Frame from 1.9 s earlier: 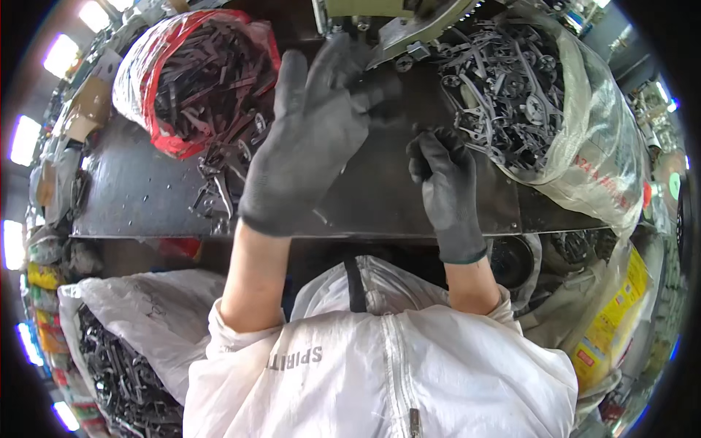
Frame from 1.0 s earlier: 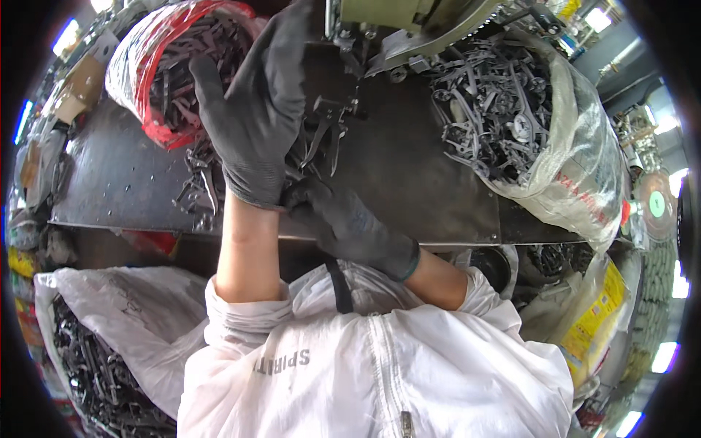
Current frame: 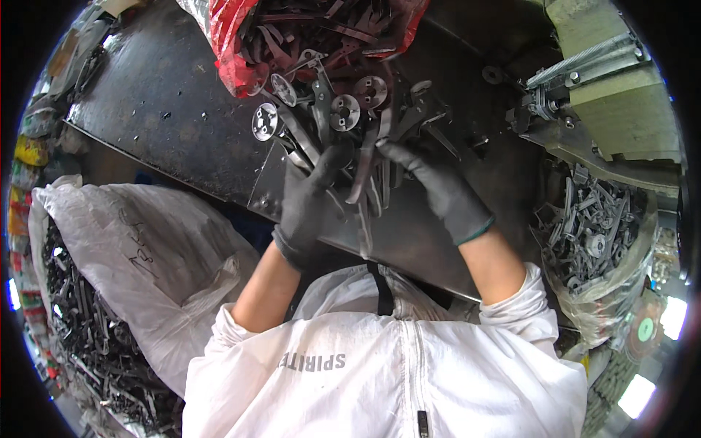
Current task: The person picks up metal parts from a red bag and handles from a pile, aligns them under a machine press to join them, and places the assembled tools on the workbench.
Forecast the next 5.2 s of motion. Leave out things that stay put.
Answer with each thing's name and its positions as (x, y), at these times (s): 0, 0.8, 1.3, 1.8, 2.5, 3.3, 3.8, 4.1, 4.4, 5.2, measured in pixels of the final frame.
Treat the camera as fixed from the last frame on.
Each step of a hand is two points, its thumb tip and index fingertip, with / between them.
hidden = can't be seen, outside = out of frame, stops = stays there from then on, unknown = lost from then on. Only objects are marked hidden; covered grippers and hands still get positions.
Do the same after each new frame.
bunch of assembled metal caulking guns: (345, 137) (400, 225) (153, 278) hidden hidden hidden hidden hidden hidden hidden
left hand: (342, 150)/(347, 139) (411, 242)/(416, 227) (354, 353)/(351, 306) (244, 200)/(236, 166) (163, 207)/(173, 155) (584, 252)/(578, 242) (497, 200)/(495, 187) (527, 226)/(542, 210) (604, 250)/(631, 246) (591, 224)/(601, 222)
right hand: (382, 159)/(377, 147) (447, 253)/(450, 218) (510, 249)/(504, 207) (311, 286)/(301, 244) (524, 233)/(536, 213) (508, 259)/(505, 245) (512, 255)/(528, 248) (501, 266)/(512, 256) (600, 353)/(602, 354) (599, 340)/(603, 335)

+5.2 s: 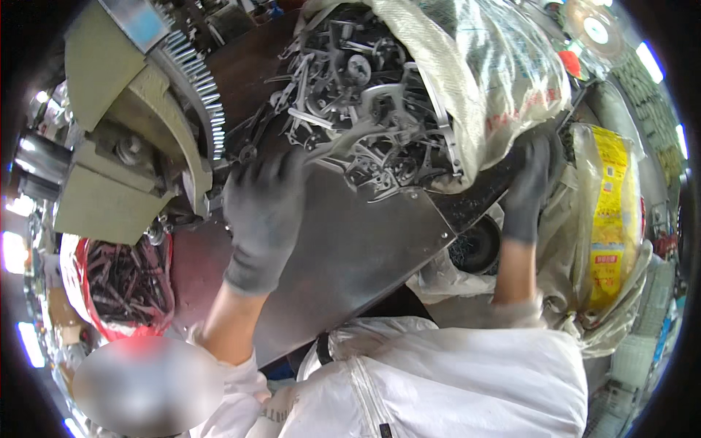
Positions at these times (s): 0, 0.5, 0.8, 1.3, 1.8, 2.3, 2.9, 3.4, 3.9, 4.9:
metal caulking gun frame with handle: (345, 140) (280, 218) (265, 193) (263, 205) (260, 230) (212, 224) (212, 228) (202, 233) (220, 229) (187, 285)
curved metal trigger lever: hidden hidden hidden (137, 251) (176, 286) (199, 249) (206, 249) (187, 275) (216, 271) hidden
curved metal trigger lever: hidden hidden hidden hidden hidden (178, 269) (178, 269) (178, 272) (204, 268) (218, 266)
left hand: (292, 171)/(295, 154) (274, 283)/(271, 266) (144, 273)/(134, 265) (153, 257)/(142, 256) (188, 288)/(188, 272) (215, 242)/(228, 238) (223, 243)/(232, 239) (185, 272)/(181, 253) (212, 278)/(201, 263) (222, 276)/(212, 266)
right hand: (548, 149)/(550, 134) (315, 243)/(310, 216) (308, 213)/(302, 189) (309, 211)/(302, 193) (289, 216)/(284, 206) (229, 212)/(227, 207) (234, 229)/(232, 221) (227, 230)/(228, 226) (241, 236)/(237, 230) (323, 192)/(323, 184)

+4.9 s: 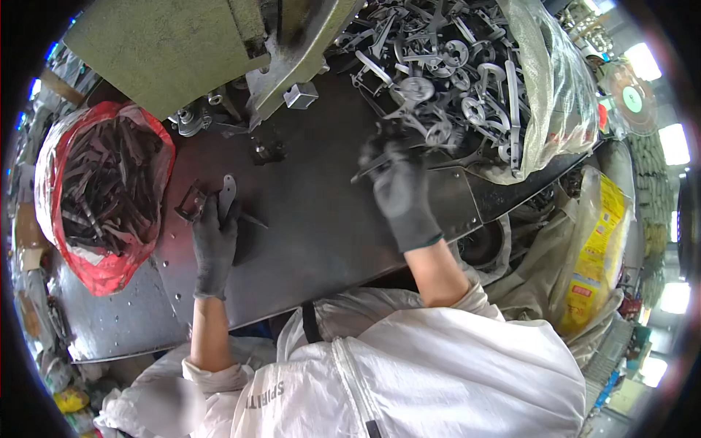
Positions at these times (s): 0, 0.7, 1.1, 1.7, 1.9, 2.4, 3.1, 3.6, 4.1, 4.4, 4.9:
curved metal trigger lever: (227, 197) (239, 156) (244, 166) (246, 188) (253, 192) hidden hidden (240, 249) stops
metal caulking gun frame with handle: (386, 153) (265, 137) (236, 156) (233, 152) (232, 156) (258, 165) (169, 232) stops
curved metal trigger lever: hidden hidden hidden hidden hidden (236, 178) (213, 184) (225, 171) (240, 154) (242, 159) (241, 188)
metal caulking gun frame with handle: hidden hidden hidden hidden hidden hidden (427, 159) (288, 171) (261, 142) (242, 149) (230, 158)
left hand: (230, 209)/(219, 196) (237, 165)/(245, 164) (247, 172)/(251, 162) (134, 201)/(118, 200) (130, 209)/(114, 200) (244, 213)/(242, 199) (223, 204)/(215, 199) (253, 210)/(252, 197) (235, 168)/(243, 166) (241, 163)/(249, 161) (146, 184)/(135, 188)
right hand: (389, 140)/(388, 133) (296, 138)/(290, 135) (267, 158)/(260, 149) (271, 153)/(264, 145) (274, 160)/(266, 153) (270, 171)/(265, 161) (419, 161)/(425, 150) (297, 131)/(294, 103) (293, 119)/(285, 111) (267, 150)/(260, 141) (272, 156)/(266, 148)

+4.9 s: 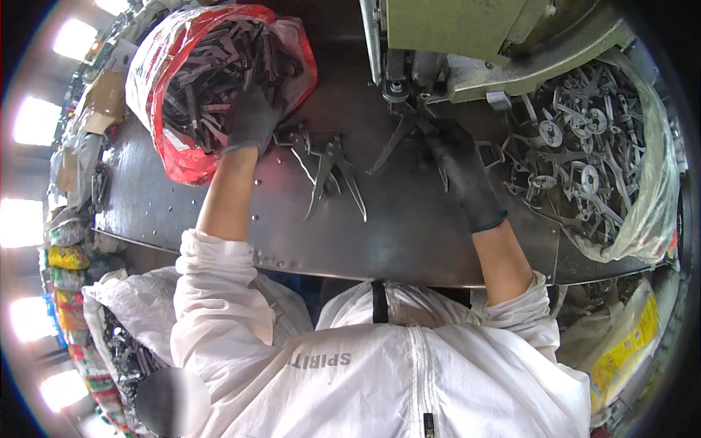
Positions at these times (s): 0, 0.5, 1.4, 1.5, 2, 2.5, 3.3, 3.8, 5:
curved metal trigger lever: (389, 148) (414, 167) (340, 213) (340, 213) (340, 213) (340, 213) hidden hidden hidden
metal caulking gun frame with handle: (418, 118) (434, 128) (374, 142) (368, 143) (335, 153) (335, 153) hidden hidden hidden
curved metal trigger lever: hidden (236, 86) (388, 130) (393, 123) (401, 127) (397, 147) (367, 195) (349, 225) (349, 225)
metal caulking gun frame with handle: hidden hidden (496, 144) (483, 122) (426, 115) (424, 118) (425, 124) (357, 194) (357, 194)
curved metal trigger lever: hidden hidden hidden hidden hidden hidden (415, 144) (377, 137) (409, 120)
left hand: (282, 97)/(267, 96) (233, 74)/(227, 69) (390, 138)/(382, 147) (397, 133)/(392, 142) (406, 123)/(407, 125) (276, 98)/(270, 98) (398, 156)/(402, 129) (373, 155)/(373, 150) (400, 129)/(401, 131)
right hand: (431, 136)/(425, 126) (433, 145)/(426, 136) (463, 150)/(463, 141) (474, 148)/(472, 136) (435, 134)/(431, 120) (437, 141)/(437, 125) (429, 144)/(424, 137) (619, 185)/(627, 171) (458, 126)/(459, 108)

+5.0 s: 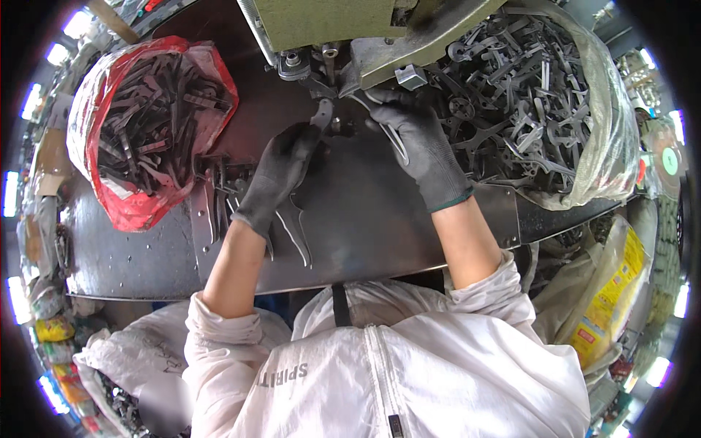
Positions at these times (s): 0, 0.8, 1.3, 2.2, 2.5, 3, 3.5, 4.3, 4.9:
curved metal trigger lever: (321, 118) (317, 150) (346, 158) hidden hidden (307, 170) stops
metal caulking gun frame with handle: (367, 104) (333, 115) (339, 110) (264, 143) stops
curved metal trigger lever: hidden hidden hidden (309, 138) (321, 115) (319, 124) (316, 149) (318, 149) (336, 162)
metal caulking gun frame with handle: hidden hidden hidden hidden (365, 105) (337, 105) (337, 114) (342, 115) (340, 123)
curved metal trigger lever: hidden hidden hidden hidden hidden hidden hidden (208, 125) (284, 113)
left hand: (316, 130)/(321, 131) (277, 113)/(277, 112) (209, 108)/(213, 95) (308, 152)/(307, 145) (317, 135)/(315, 124) (316, 124)/(323, 125) (188, 129)/(184, 127) (216, 127)/(218, 120) (298, 127)/(282, 113)
right hand: (376, 112)/(374, 93) (355, 128)/(352, 116) (359, 137)/(355, 122) (428, 67)/(436, 55) (377, 106)/(371, 96) (351, 121)/(342, 111) (352, 125)/(348, 113) (354, 134)/(352, 122) (361, 144)/(355, 129)

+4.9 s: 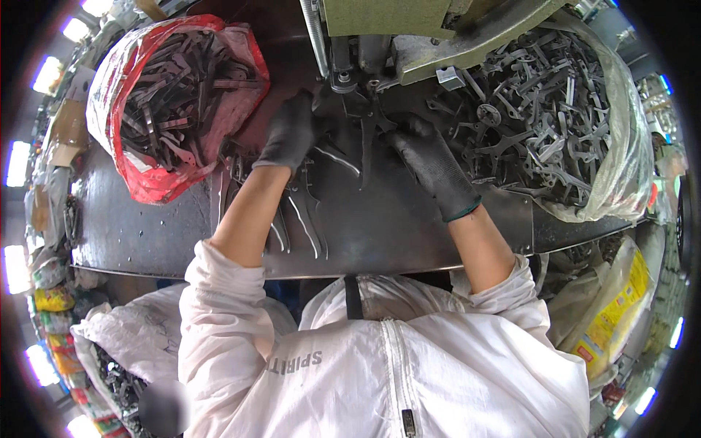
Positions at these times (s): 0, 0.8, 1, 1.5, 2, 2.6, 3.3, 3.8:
curved metal trigger lever: (366, 153) (345, 195) (345, 195) (345, 195) (345, 195) hidden hidden hidden
metal caulking gun frame with handle: (375, 115) (350, 150) (356, 152) (356, 152) (356, 152) (356, 152) hidden hidden
curved metal trigger lever: (315, 101) (314, 84) (271, 75) (231, 117) (221, 246) (432, 132) (359, 104) (357, 109)
metal caulking gun frame with handle: hidden hidden hidden hidden hidden (550, 135) (398, 99) (380, 97)
left hand: (329, 116)/(313, 100) (313, 90)/(303, 78) (295, 94)/(293, 110) (290, 156)/(289, 123) (218, 260)/(216, 239) (415, 144)/(423, 146) (356, 118)/(357, 123) (357, 111)/(368, 120)
right hand: (391, 138)/(386, 123) (373, 161)/(369, 140) (408, 160)/(408, 139) (376, 190)/(363, 175) (444, 193)/(437, 176) (562, 128)/(536, 108) (405, 108)/(397, 98) (386, 112)/(378, 105)

